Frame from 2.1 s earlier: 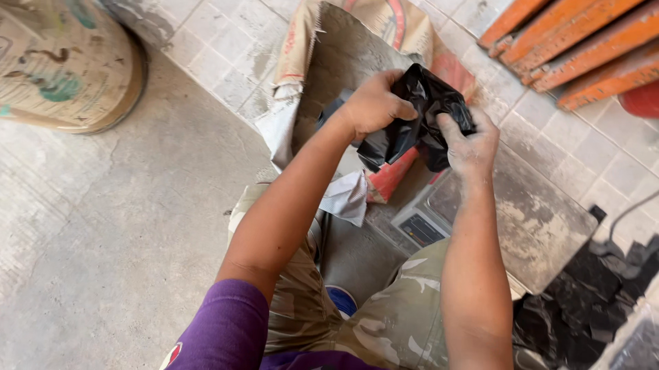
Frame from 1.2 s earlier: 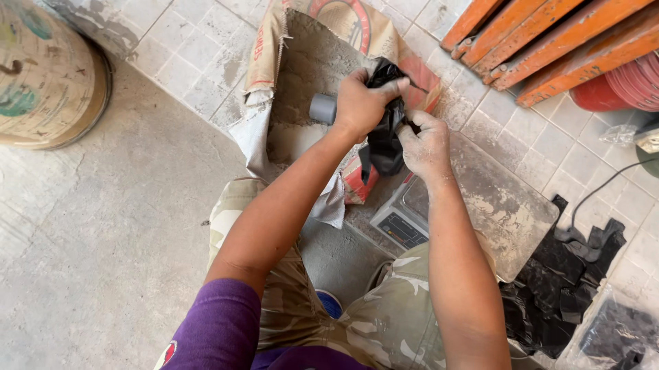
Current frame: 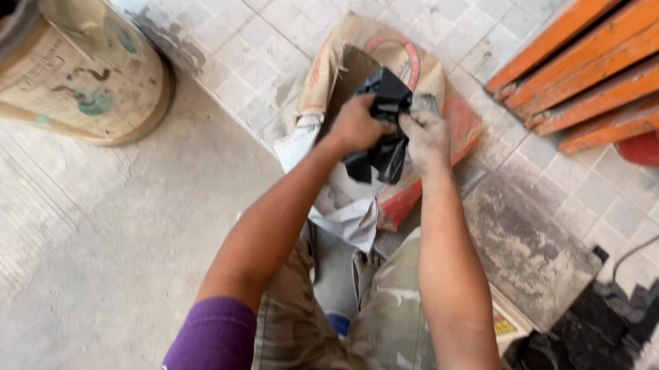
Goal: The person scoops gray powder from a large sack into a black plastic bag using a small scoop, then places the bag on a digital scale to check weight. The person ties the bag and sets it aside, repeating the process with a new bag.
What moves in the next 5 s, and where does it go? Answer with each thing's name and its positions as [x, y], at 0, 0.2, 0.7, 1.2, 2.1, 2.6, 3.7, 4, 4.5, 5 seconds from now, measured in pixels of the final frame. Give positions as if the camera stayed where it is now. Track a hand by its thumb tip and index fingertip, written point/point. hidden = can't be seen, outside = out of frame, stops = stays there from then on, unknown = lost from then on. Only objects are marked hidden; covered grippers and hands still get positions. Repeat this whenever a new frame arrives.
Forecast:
black plastic bag: [383, 125] [382, 129] [388, 116] [412, 138] [382, 129] [382, 127] [429, 189] [401, 181] [426, 180] [426, 180]
left hand: [395, 125]/[389, 109] [392, 102]/[389, 101] [404, 111]/[401, 102] [411, 115]/[400, 115] [392, 114]/[386, 113] [358, 103]/[364, 99] [411, 159]/[407, 145] [407, 153]/[406, 142] [342, 151]/[344, 143] [312, 167]/[311, 164]
right hand: [402, 116]/[403, 121] [397, 117]/[402, 125] [402, 120]/[403, 121] [445, 124]/[448, 121] [404, 119]/[409, 117] [429, 126]/[435, 118] [445, 178]/[448, 173] [431, 155]/[432, 154] [388, 196]/[393, 173] [380, 207]/[387, 195]

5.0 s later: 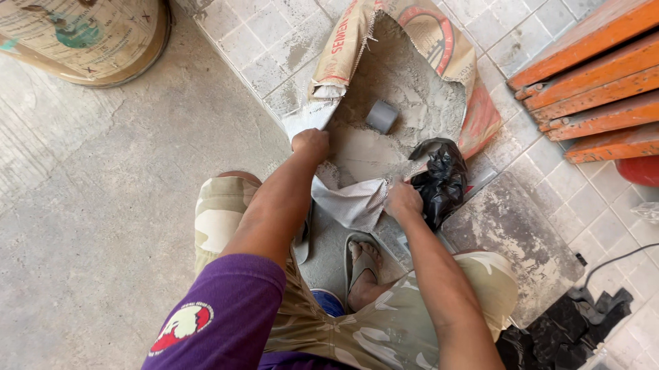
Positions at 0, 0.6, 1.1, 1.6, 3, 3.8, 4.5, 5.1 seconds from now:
black plastic bag: [441, 180] [441, 180] [441, 180] [441, 180] [476, 188] [438, 177] [477, 145] [491, 154]
tan cement sack with red print: [389, 108] [404, 97] [413, 72] [432, 69] [399, 120] [400, 124] [432, 103] [425, 109]
left hand: [323, 144]/[321, 141] [362, 114]/[357, 117] [374, 55]/[382, 56] [387, 91]/[391, 97] [333, 160]/[330, 165] [350, 144]/[351, 144] [430, 80]/[436, 78] [383, 108]/[390, 106]
right hand: [388, 195]/[396, 183] [420, 166]/[417, 161] [460, 136]/[462, 128] [472, 135]/[477, 123] [422, 208]/[460, 178] [365, 219]/[378, 191] [471, 163]/[474, 167] [469, 172]/[470, 168]

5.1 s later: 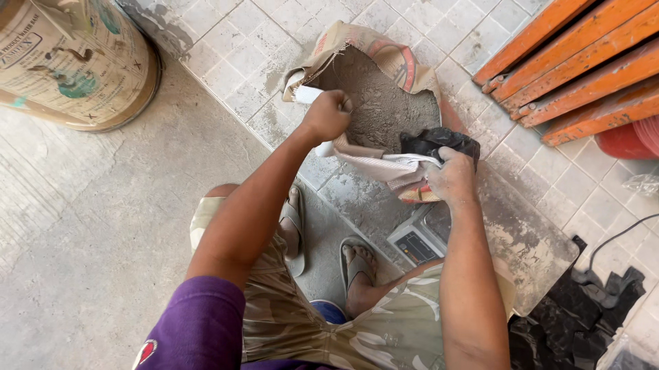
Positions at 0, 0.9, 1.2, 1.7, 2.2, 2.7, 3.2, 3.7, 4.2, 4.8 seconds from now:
black plastic bag: [443, 145] [384, 117] [365, 156] [350, 190] [363, 121] [374, 143] [382, 152] [363, 154] [359, 133] [348, 162]
tan cement sack with red print: [376, 111] [365, 127] [366, 123] [363, 134] stops
left hand: [343, 117]/[350, 114] [351, 157]/[354, 153] [305, 165]/[289, 138] [329, 161]/[324, 163] [359, 123]/[365, 121] [371, 136]/[369, 127] [356, 166]/[371, 143] [368, 121]/[366, 121] [370, 122]/[364, 123] [322, 142]/[322, 110]
right hand: [433, 166]/[434, 163] [389, 142]/[395, 136] [353, 187]/[360, 189] [358, 195]/[358, 187] [375, 136]/[378, 118] [384, 123]/[386, 120] [381, 126]/[383, 129] [364, 135]/[372, 142] [373, 129]/[375, 137] [383, 122]/[372, 123]

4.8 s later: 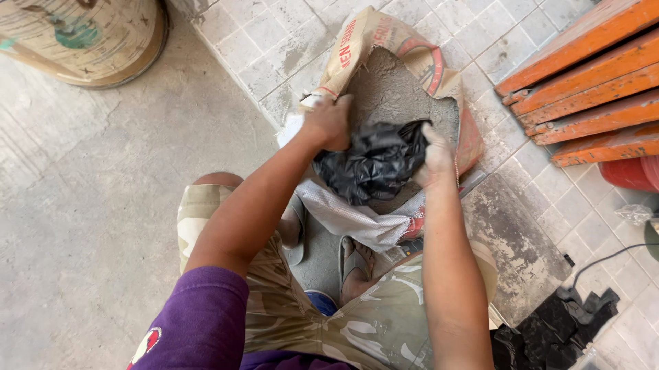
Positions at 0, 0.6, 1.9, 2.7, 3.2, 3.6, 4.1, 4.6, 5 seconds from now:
black plastic bag: [373, 159] [372, 144] [362, 169] [358, 169] [357, 164] [355, 168] [371, 156] [365, 173] [362, 174]
small gray scoop cup: hidden hidden hidden hidden [380, 131] [381, 129] [424, 123] [419, 148] [404, 136]
left hand: [347, 135]/[350, 100] [341, 128]/[343, 116] [327, 150]/[334, 146] [334, 149]/[334, 149] [327, 138]/[331, 121] [335, 140]/[330, 147] [356, 119]/[355, 107] [353, 128]/[357, 117] [355, 132]/[355, 140]
right hand: [416, 123]/[404, 122] [370, 157]/[379, 141] [375, 129]/[376, 125] [381, 143]/[382, 136] [389, 129]/[391, 128] [380, 128]/[390, 130] [398, 126]/[426, 118] [413, 144]/[434, 135] [404, 133]/[420, 134]

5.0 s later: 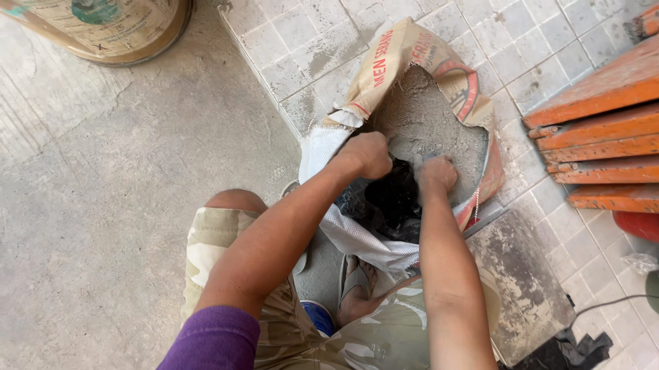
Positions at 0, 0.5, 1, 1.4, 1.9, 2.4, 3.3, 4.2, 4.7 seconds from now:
black plastic bag: [385, 197] [383, 192] [386, 195] [376, 194] [369, 191] [369, 194] stops
small gray scoop cup: [429, 159] [408, 155] [433, 140] [400, 172] [381, 180] [420, 170] hidden [424, 148] [376, 187]
left hand: [385, 154]/[382, 160] [382, 144]/[390, 150] [388, 140]/[400, 134] [393, 147]/[412, 130] [363, 158]/[372, 148] [365, 152]/[371, 144] [382, 151]/[389, 145] [385, 144]/[398, 133] [385, 167]/[406, 155]
right hand: [431, 158]/[447, 160] [417, 141]/[444, 152] [442, 138]/[444, 140] [409, 177]/[409, 168] [368, 191]/[368, 176] [405, 176]/[447, 164] [400, 123]/[417, 131] [431, 150]/[438, 144] [366, 177]/[369, 178]

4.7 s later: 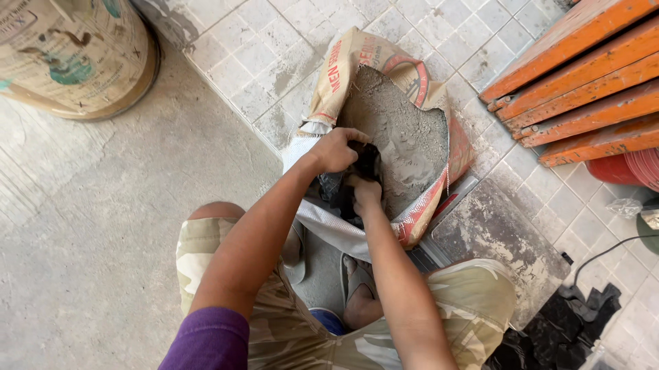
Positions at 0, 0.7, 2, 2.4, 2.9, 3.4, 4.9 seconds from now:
black plastic bag: [347, 183] [340, 176] [345, 179] [341, 179] [341, 173] [341, 169] [335, 184]
small gray scoop cup: [356, 181] [359, 170] hidden hidden [375, 152] [378, 139] [354, 158]
left hand: [352, 154]/[370, 140] [342, 143]/[355, 131] [343, 151]/[350, 141] [341, 146]/[349, 139] [338, 138]/[351, 126] [336, 132]/[357, 119] [350, 130]/[352, 112]
right hand: [344, 173]/[349, 174] [353, 185]/[347, 171] [376, 179]/[398, 201] [381, 162]/[395, 189] [374, 141]/[392, 157] [387, 133]/[394, 139] [352, 178]/[344, 167]

